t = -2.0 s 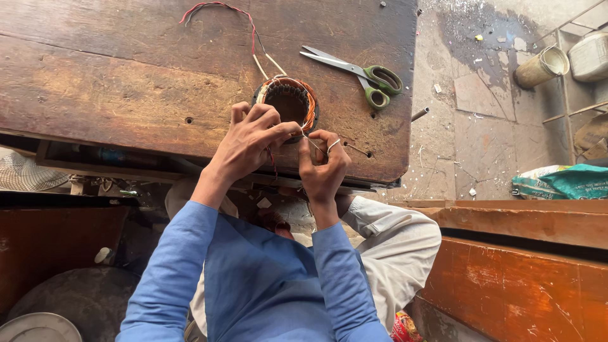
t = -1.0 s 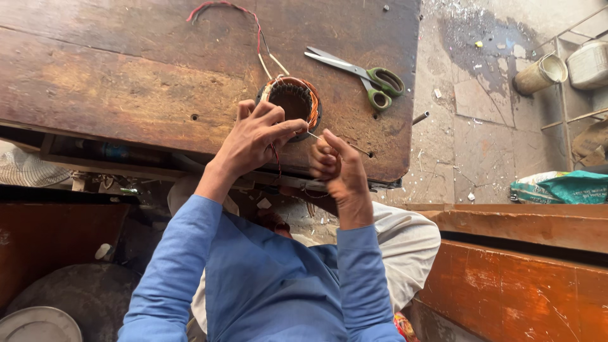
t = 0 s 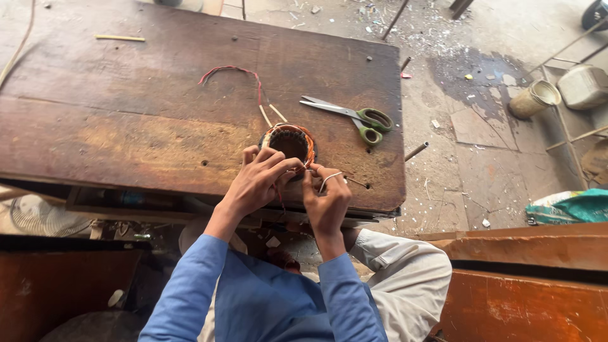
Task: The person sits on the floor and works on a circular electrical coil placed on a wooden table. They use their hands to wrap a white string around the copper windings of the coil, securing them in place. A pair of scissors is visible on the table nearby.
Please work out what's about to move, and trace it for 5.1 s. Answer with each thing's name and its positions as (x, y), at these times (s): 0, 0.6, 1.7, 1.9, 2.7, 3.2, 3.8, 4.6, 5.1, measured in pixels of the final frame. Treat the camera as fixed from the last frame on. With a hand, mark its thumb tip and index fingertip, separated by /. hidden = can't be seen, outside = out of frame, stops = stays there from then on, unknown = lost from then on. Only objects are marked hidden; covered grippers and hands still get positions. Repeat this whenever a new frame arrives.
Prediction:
circular copper-wound coil: (289, 150) (290, 151) (290, 154) (291, 156) (296, 150) (298, 151) (296, 153) (278, 163) (275, 181)
white string: (327, 179) (327, 177) (323, 176) (317, 183) (332, 169) (325, 175) (328, 172) (323, 184) (321, 191)
left hand: (288, 178)/(300, 166) (290, 176)/(303, 164) (284, 183)/(305, 169) (286, 186)/(304, 170) (277, 186)/(305, 169) (291, 181)/(308, 171) (279, 188)/(307, 169) (281, 191)/(292, 182) (282, 196)/(284, 188)
right hand: (308, 174)/(314, 169) (310, 168)/(314, 167) (312, 170)/(318, 187) (310, 170)/(314, 188) (320, 166)/(326, 189) (317, 170)/(322, 185) (317, 161)/(322, 184) (311, 178)/(318, 187) (308, 175)/(316, 195)

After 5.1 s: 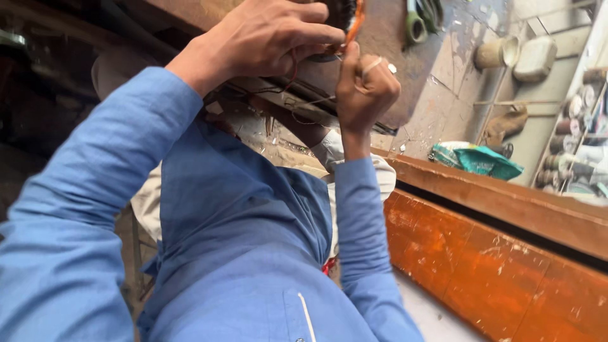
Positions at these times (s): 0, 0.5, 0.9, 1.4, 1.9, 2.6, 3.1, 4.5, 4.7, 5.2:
circular copper-wound coil: (328, 21) (340, 27) (334, 23) (339, 22) (339, 19) (328, 23) (330, 26) (342, 15) (346, 13) outside
white string: (369, 66) (350, 91) (345, 93) (362, 61) (360, 51) (335, 129) (375, 160) (343, 56) (325, 64) (375, 37)
left hand: (326, 50)/(336, 40) (327, 44)/(340, 42) (325, 44)/(332, 41) (319, 44)/(326, 32) (322, 30)/(325, 14) (308, 28)/(308, 17) (310, 29)/(315, 16) (321, 24)/(326, 19) (322, 27)/(329, 19) (327, 41)/(334, 28)
right hand: (362, 36)/(358, 68) (353, 57)/(369, 83) (351, 56)/(367, 83) (341, 46)/(349, 77) (340, 32)/(346, 68) (380, 229)/(361, 243) (453, 267)/(435, 270) (341, 81)/(337, 81) (329, 72)/(331, 61) (402, 48)/(384, 37)

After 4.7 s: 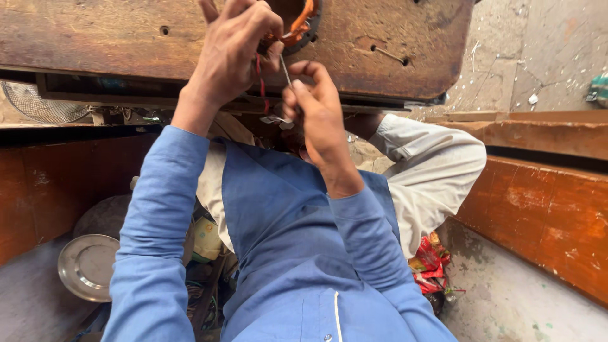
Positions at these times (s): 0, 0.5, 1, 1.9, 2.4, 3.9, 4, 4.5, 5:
circular copper-wound coil: (287, 19) outside outside outside outside outside outside (287, 20) (295, 18)
white string: (286, 74) (303, 33) (311, 49) (330, 44) (334, 41) (341, 48) (341, 48) (336, 57) (315, 80)
left hand: (274, 42)/(270, 34) (281, 52)/(275, 41) (272, 55)/(268, 36) (279, 41)/(275, 25) (279, 44)/(279, 36) (289, 45)/(289, 37) (289, 45)/(287, 37) (294, 56)/(283, 36) (290, 52)/(277, 43)
right hand: (294, 79)/(290, 69) (330, 32)/(317, 27) (323, 27)/outside (304, 43)/(323, 68) (311, 34)/(322, 57) (324, 40)/(317, 61) (324, 40)/(322, 62) (320, 46)/(326, 67) (320, 66)/(305, 59)

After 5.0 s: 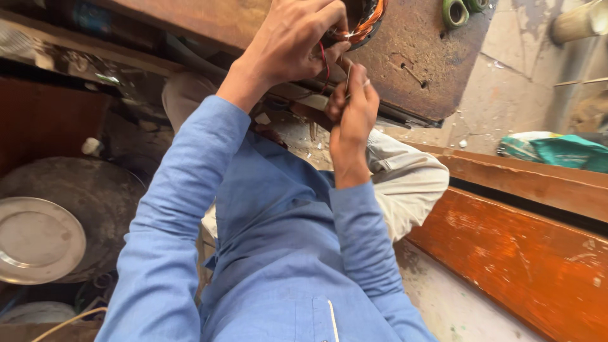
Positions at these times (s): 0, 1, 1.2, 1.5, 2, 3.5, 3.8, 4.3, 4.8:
circular copper-wound coil: (354, 17) (349, 35) (349, 33) (350, 33) (349, 9) outside outside stops
white string: (348, 78) (365, 116) (372, 118) (417, 160) (347, 85) (337, 79) (333, 72) (357, 85) (359, 42)
left hand: (338, 46)/(331, 34) (337, 44)/(336, 31) (336, 44)/(334, 34) (337, 46)/(334, 37) (332, 44)/(343, 28) (338, 50)/(358, 14) (332, 26)/(357, 6) (341, 37)/outside (342, 49)/outside
right hand: (359, 67)/(341, 57) (396, 184)/(399, 170) (424, 193)/(416, 178) (524, 227)/(512, 224) (377, 89)/(378, 109) (357, 49)/(371, 43) (351, 38)/(369, 30) (362, 79)/(347, 77) (355, 23)/(354, 9)

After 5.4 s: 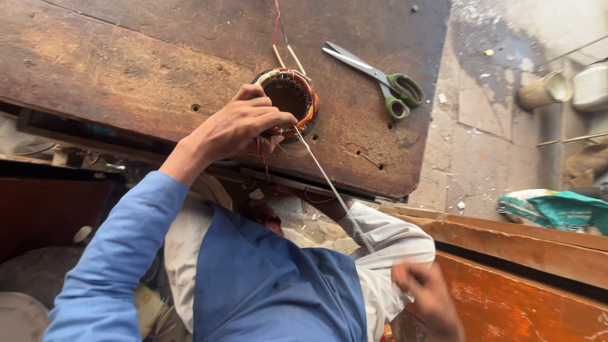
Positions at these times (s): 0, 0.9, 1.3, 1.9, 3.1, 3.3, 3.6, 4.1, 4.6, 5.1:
circular copper-wound coil: (286, 102) (278, 109) (280, 106) (281, 106) (283, 106) (277, 109) (285, 100) (298, 109) (297, 103) (296, 111)
white string: (334, 192) (283, 147) (287, 152) (299, 146) (295, 146) (297, 142) (308, 131) (319, 137) (315, 134) (316, 143)
left hand: (278, 144)/(293, 121) (271, 148)/(279, 131) (271, 143)/(281, 129) (279, 144)/(290, 126) (275, 145)/(287, 134) (276, 150)/(286, 134) (281, 144)/(296, 127) (296, 139)/(307, 133) (299, 140)/(308, 132) (297, 146)/(303, 138)
right hand: (400, 277)/(400, 284) (297, 162)/(285, 178) (291, 155)/(298, 144) (303, 147)/(297, 162) (289, 152)/(311, 136) (305, 146)/(311, 130) (309, 137)/(308, 142) (320, 132)/(318, 150) (321, 131)/(315, 149) (322, 136)/(323, 155)

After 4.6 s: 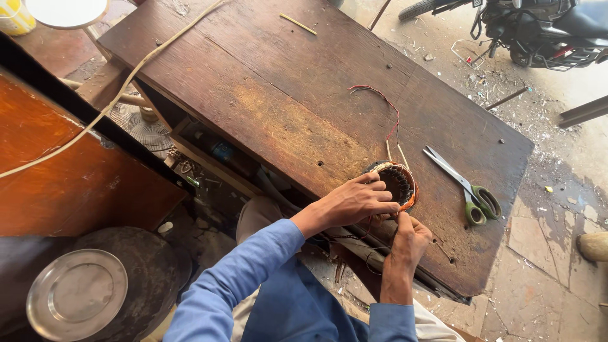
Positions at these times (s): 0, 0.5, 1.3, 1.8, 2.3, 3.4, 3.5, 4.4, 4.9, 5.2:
circular copper-wound coil: (392, 186) (390, 192) (387, 193) (388, 195) (386, 195) (391, 202) (389, 199) (382, 197) stops
white string: (398, 215) (394, 223) (392, 222) (390, 223) (389, 224) (389, 223) (386, 220) (396, 302) outside outside
left hand: (384, 215)/(393, 212) (382, 218)/(389, 215) (382, 215)/(390, 215) (383, 211)/(385, 211) (383, 221)/(385, 214) (381, 225)/(379, 213) (381, 221)/(383, 210) (372, 213)/(370, 211) stops
right hand: (404, 214)/(395, 227) (400, 218)/(398, 235) (402, 224)/(400, 238) (399, 222)/(401, 230) (398, 220)/(399, 228) (395, 224)/(394, 236) (394, 222)/(394, 235) outside outside outside

